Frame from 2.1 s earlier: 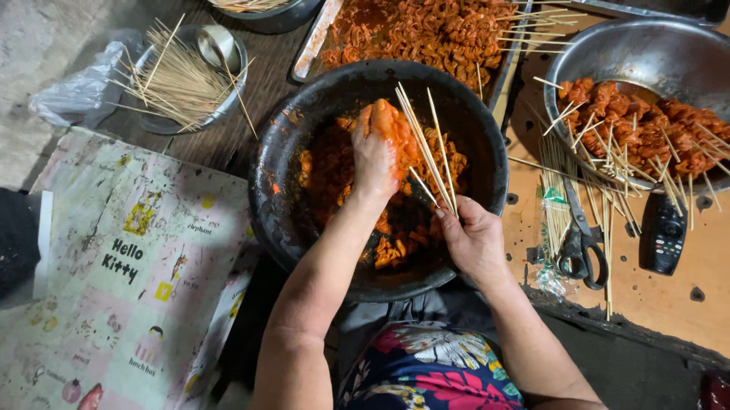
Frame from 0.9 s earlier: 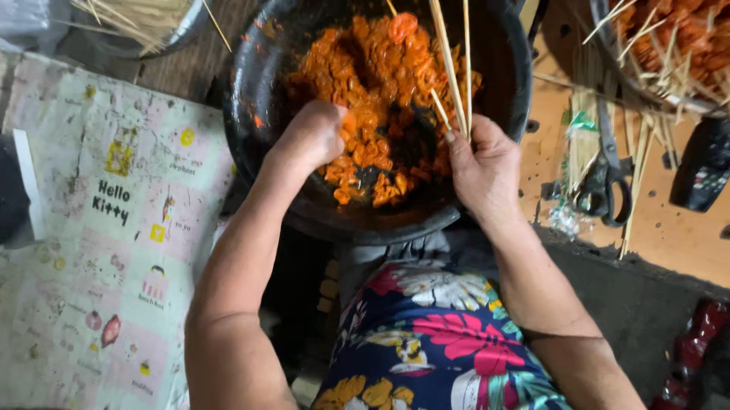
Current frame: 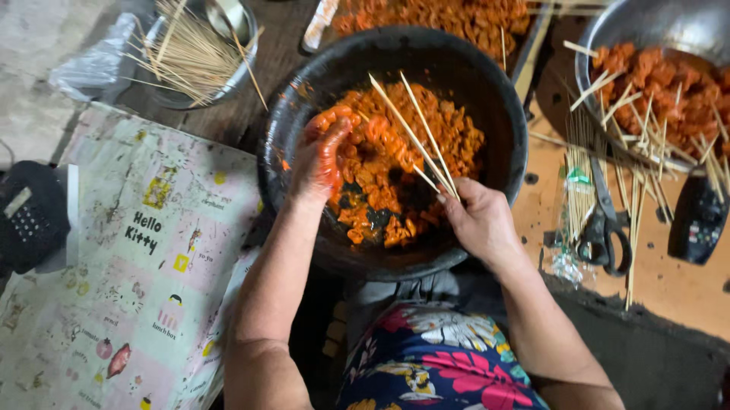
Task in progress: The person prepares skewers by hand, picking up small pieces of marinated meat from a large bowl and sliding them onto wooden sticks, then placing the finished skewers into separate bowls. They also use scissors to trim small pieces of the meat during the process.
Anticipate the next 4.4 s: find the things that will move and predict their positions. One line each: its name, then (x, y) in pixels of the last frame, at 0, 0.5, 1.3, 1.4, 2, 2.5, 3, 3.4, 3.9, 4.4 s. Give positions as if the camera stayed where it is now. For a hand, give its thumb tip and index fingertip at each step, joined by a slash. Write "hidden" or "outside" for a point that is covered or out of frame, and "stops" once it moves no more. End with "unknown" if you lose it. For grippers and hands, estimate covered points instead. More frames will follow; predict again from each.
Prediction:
bunch of bare wooden sticks: (422, 139) (421, 149) (418, 156) (416, 157) (426, 155) (690, 121) outside outside (477, 111) (471, 119)
wooden skewer with marinated meat: (390, 146) (385, 151) (386, 159) (384, 158) (396, 154) (638, 97) outside hidden hidden hidden
left hand: (342, 122)/(346, 112) (327, 111)/(328, 95) (351, 127)/(362, 119) (358, 131)/(369, 121) (347, 123)/(348, 104) (373, 177)/(372, 169) (369, 178)/(366, 172) (363, 168)/(364, 169) (361, 164)/(370, 159) (357, 185)/(364, 186)
right hand: (445, 198)/(441, 192) (445, 205)/(439, 198) (444, 210)/(440, 203) (444, 209)/(439, 204) (456, 212)/(453, 212) (655, 212)/(647, 208) outside outside (482, 188)/(479, 177) (457, 164)/(454, 154)

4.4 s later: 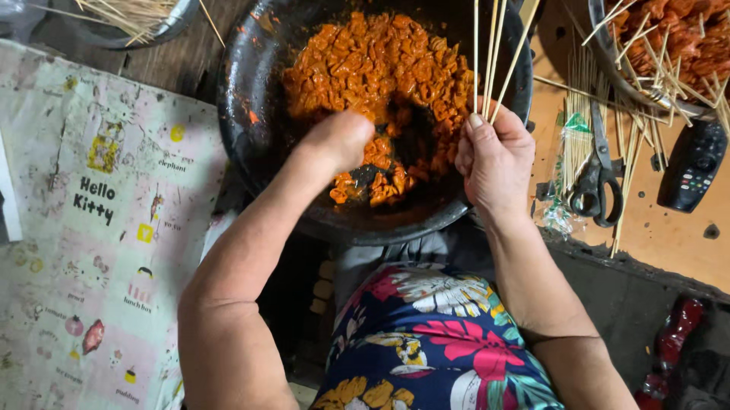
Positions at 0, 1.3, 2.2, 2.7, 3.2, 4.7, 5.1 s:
bunch of bare wooden sticks: (494, 59) (444, 45) (411, 71) (413, 73) (496, 33) (425, 61) (419, 65)
wooden skewer with marinated meat: (476, 57) (405, 47) (378, 91) (379, 91) (456, 46) (392, 77) (388, 82)
left hand: (349, 143)/(357, 143) (362, 109)/(366, 104) (302, 25)/(311, 7) (365, 73)/(370, 53) (365, 68)/(372, 27) (321, 3)/outside (317, 4)/(326, 1)
right hand: (474, 117)/(470, 105) (443, 128)/(442, 115) (434, 144)/(428, 136) (435, 145)/(430, 138) (472, 126)/(469, 118) (441, 137)/(435, 130) (437, 139)/(430, 134)

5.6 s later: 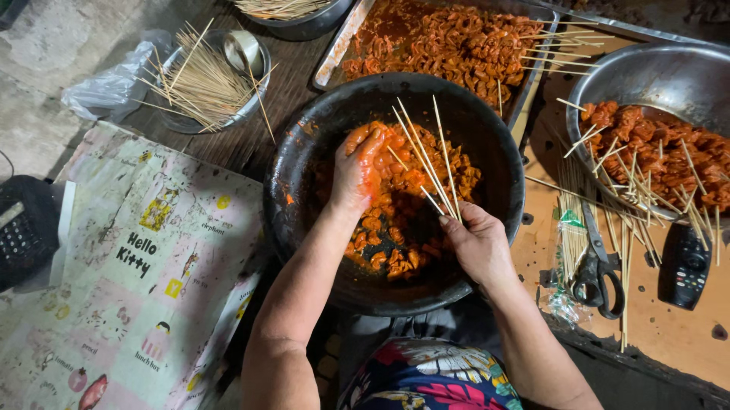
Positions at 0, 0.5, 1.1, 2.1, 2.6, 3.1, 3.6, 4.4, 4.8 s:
bunch of bare wooden sticks: (433, 162) (431, 162) (434, 159) (521, 142) (506, 145) (443, 154) (432, 164) (488, 140) (502, 144)
wooden skewer with marinated meat: (408, 173) (408, 173) (413, 168) (487, 142) (470, 148) (412, 168) (401, 178) (448, 146) (462, 148)
left hand: (376, 133)/(382, 127) (367, 125)/(371, 117) (411, 155)/(416, 141) (415, 167)/(418, 165) (407, 185)/(412, 181) (366, 128)/(368, 115) (350, 122)/(353, 116) (380, 122)/(380, 106) (412, 131)/(410, 137)
right hand: (443, 219)/(438, 212) (443, 220)/(438, 213) (447, 218)/(442, 211) (490, 206)/(491, 200) (484, 208)/(481, 203) (449, 215)/(446, 216) (444, 222)/(440, 221) (469, 208)/(466, 206) (479, 209)/(476, 206)

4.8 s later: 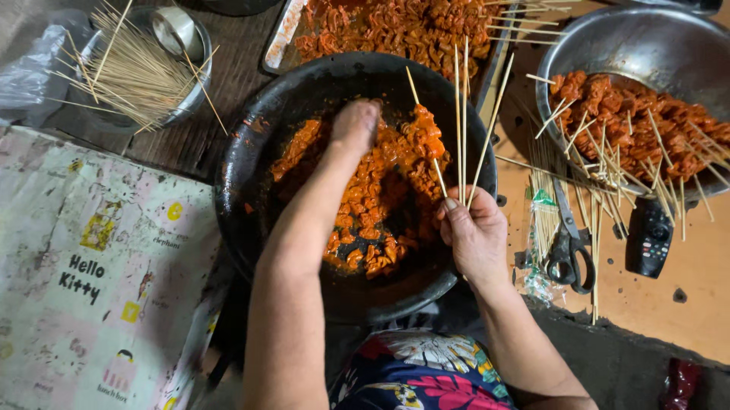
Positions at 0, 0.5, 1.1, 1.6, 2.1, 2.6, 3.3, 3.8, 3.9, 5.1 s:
bunch of bare wooden sticks: (470, 128) (456, 125) (413, 151) (419, 137) (562, 153) (560, 165) (555, 169) (494, 171) (481, 177) (501, 172)
wooden skewer with marinated meat: (428, 134) (417, 135) (379, 167) (386, 162) (509, 150) (506, 163) (505, 168) (450, 181) (438, 185) (455, 173)
left hand: (374, 112)/(373, 118) (369, 140)/(370, 133) (317, 97)/(319, 85) (347, 122)/(348, 99) (400, 187)/(412, 186) (361, 188)/(372, 177) (370, 151)/(379, 130) (357, 151)/(360, 144) (356, 144)/(363, 137) (377, 156)/(383, 148)
right hand: (451, 200)/(447, 197) (444, 200)/(441, 196) (424, 215)/(420, 216) (427, 207)/(424, 208) (530, 222)/(529, 216) (538, 233)/(536, 226) (534, 239)/(532, 233) (491, 246)/(486, 245) (482, 249)/(478, 248) (499, 239)/(492, 235)

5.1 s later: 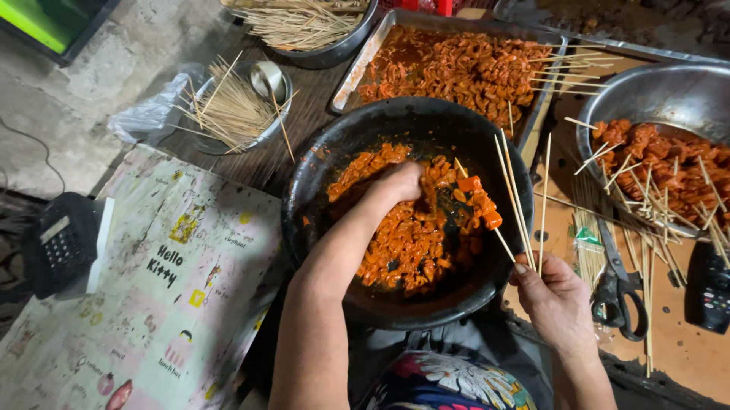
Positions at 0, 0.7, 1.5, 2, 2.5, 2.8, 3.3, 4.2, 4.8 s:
bunch of bare wooden sticks: (525, 205) (478, 204) (466, 210) (459, 209) (451, 211) (448, 204) (439, 212) (562, 195) outside
wooden skewer with marinated meat: (481, 204) (435, 210) (426, 219) (418, 220) (408, 225) (407, 214) (403, 222) (536, 190) (709, 190)
left hand: (413, 193)/(419, 186) (386, 150)/(389, 140) (380, 161)/(385, 153) (379, 170)/(385, 160) (379, 184)/(384, 178) (360, 179)/(368, 166) (396, 188)/(399, 177) (390, 231)/(386, 213) (382, 231)/(376, 209)
right hand: (522, 268)/(516, 264) (485, 268)/(480, 268) (474, 271)/(469, 268) (469, 274)/(464, 270) (459, 274)/(454, 271) (455, 270)/(450, 269) (443, 278)/(439, 273) (589, 285)/(586, 280) outside

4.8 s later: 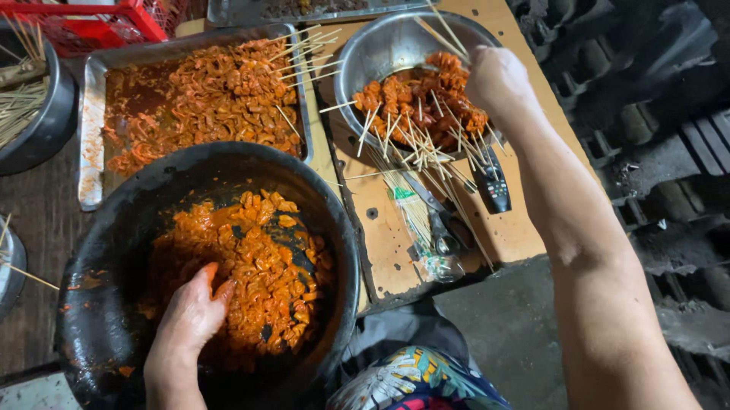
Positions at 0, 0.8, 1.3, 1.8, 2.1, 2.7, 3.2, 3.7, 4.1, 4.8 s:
bunch of bare wooden sticks: (451, 39) (394, 157) (353, 202) (364, 207) (373, 210) (398, 236) (399, 226) (396, 216) (400, 194) (538, 184)
left hand: (231, 283)/(211, 264) (193, 263)/(182, 245) (178, 278)/(170, 258) (279, 290)/(288, 258) (216, 290)/(209, 267) (238, 297)/(242, 285) (244, 302)/(221, 274) (232, 313)/(201, 295) (236, 305)/(201, 287) (237, 299)/(200, 293)
right hand: (480, 69)/(476, 63) (417, 220)/(410, 211) (386, 252)/(382, 242) (396, 261)/(390, 251) (404, 261)/(399, 252) (427, 279)/(424, 258) (430, 269)/(427, 249) (429, 261)/(424, 238) (434, 248)/(427, 220) (540, 242)/(547, 223)

